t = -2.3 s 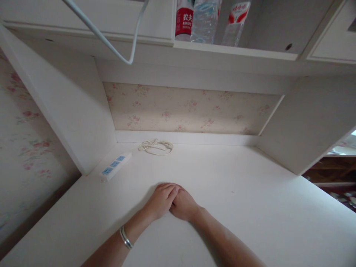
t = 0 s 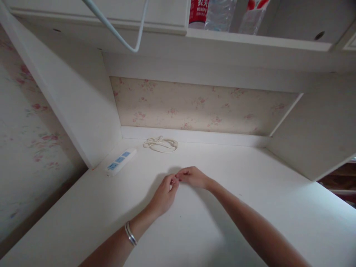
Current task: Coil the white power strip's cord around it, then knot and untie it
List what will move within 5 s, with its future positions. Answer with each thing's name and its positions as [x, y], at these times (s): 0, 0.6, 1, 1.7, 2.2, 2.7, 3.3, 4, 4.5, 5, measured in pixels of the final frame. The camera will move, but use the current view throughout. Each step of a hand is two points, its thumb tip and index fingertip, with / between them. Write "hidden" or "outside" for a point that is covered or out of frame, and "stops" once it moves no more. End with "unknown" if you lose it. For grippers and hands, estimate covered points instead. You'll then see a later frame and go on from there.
white power strip with cord: [121, 161] [120, 162] [120, 161] [133, 156] [136, 158] [139, 164] stops
left hand: [177, 181]/[177, 177] [176, 181]/[179, 184] [178, 184]/[181, 185] [179, 185]/[181, 185] [177, 185]/[178, 178] [180, 188]/[183, 184] [181, 187]/[184, 190] [184, 188]/[184, 196] [185, 192]/[185, 194] [188, 194]/[183, 198]
right hand: [179, 175]/[176, 178] [170, 145]/[172, 144] [173, 144]/[172, 145] [204, 174]/[201, 169] [205, 183]/[202, 176] [210, 180]/[206, 174] [208, 181]/[203, 176] [207, 181]/[202, 176] [205, 181]/[203, 176] [206, 182]/[205, 176]

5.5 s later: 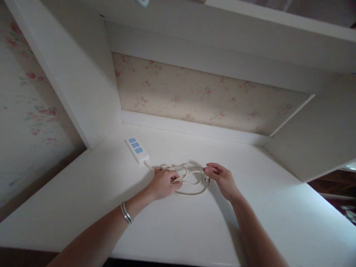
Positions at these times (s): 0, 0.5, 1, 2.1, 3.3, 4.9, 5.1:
white power strip with cord: [137, 149] [137, 150] [137, 150] [146, 152] stops
left hand: [181, 182]/[178, 185] [181, 175]/[180, 183] [184, 172]/[182, 180] [174, 163]/[174, 168] [185, 184]/[188, 183] [162, 191]/[160, 193] [169, 189]/[162, 193]
right hand: [207, 170]/[207, 165] [204, 170]/[205, 167] [192, 170]/[190, 169] [204, 169]/[202, 168] [212, 168]/[210, 165] [187, 193]/[183, 194] [186, 193]/[184, 198]

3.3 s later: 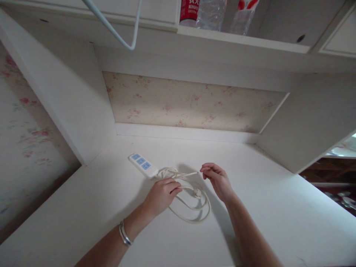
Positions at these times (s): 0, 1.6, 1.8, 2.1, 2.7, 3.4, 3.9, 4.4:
white power strip with cord: [143, 165] [142, 164] [142, 164] [144, 161] [145, 162] [146, 160] [147, 160] [149, 159]
left hand: [181, 189]/[184, 188] [160, 199]/[158, 202] [166, 196]/[160, 202] [169, 190]/[166, 194] [166, 197]/[169, 196] [162, 186]/[166, 187] [164, 178]/[166, 179] [163, 178]/[160, 178]
right hand: [205, 171]/[204, 168] [184, 199]/[180, 200] [183, 198]/[182, 203] [182, 198]/[179, 201] [172, 196]/[166, 180] [186, 174]/[181, 171] [181, 186]/[180, 187] [174, 162]/[174, 165]

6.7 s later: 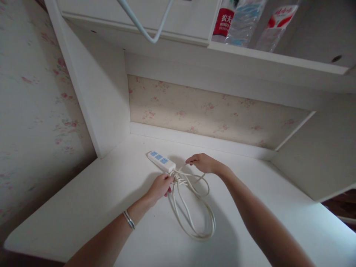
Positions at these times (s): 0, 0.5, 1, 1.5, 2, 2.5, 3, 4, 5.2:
white power strip with cord: [161, 161] [162, 159] [168, 162] [167, 160] [169, 160] [170, 160] [152, 158] [144, 170] [142, 171]
left hand: [175, 178]/[174, 183] [173, 175]/[172, 181] [170, 179]/[171, 174] [171, 178]/[171, 178] [175, 182]/[177, 184] [177, 173]/[183, 166] [168, 148]/[162, 143] [189, 178]/[185, 186] [185, 190]/[184, 183]
right hand: [193, 164]/[186, 164] [181, 167]/[182, 171] [186, 175]/[188, 175] [207, 152]/[208, 162] [237, 168]/[234, 175] [229, 172]/[229, 179] [250, 175]/[246, 179] [252, 175]/[246, 176] [225, 176]/[221, 177]

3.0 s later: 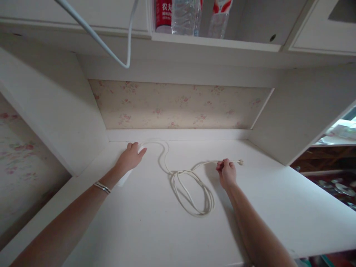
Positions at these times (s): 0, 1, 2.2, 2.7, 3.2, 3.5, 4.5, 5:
white power strip with cord: [129, 163] [119, 179] stops
left hand: [145, 150]/[139, 146] [169, 174]/[168, 183] [166, 187]/[165, 180] stops
right hand: [226, 157]/[224, 162] [225, 157]/[221, 160] [202, 164]/[200, 165] [215, 160]/[213, 162] [210, 162]/[208, 160] [194, 173]/[190, 172] [191, 179]/[191, 183] [194, 172]/[192, 175]

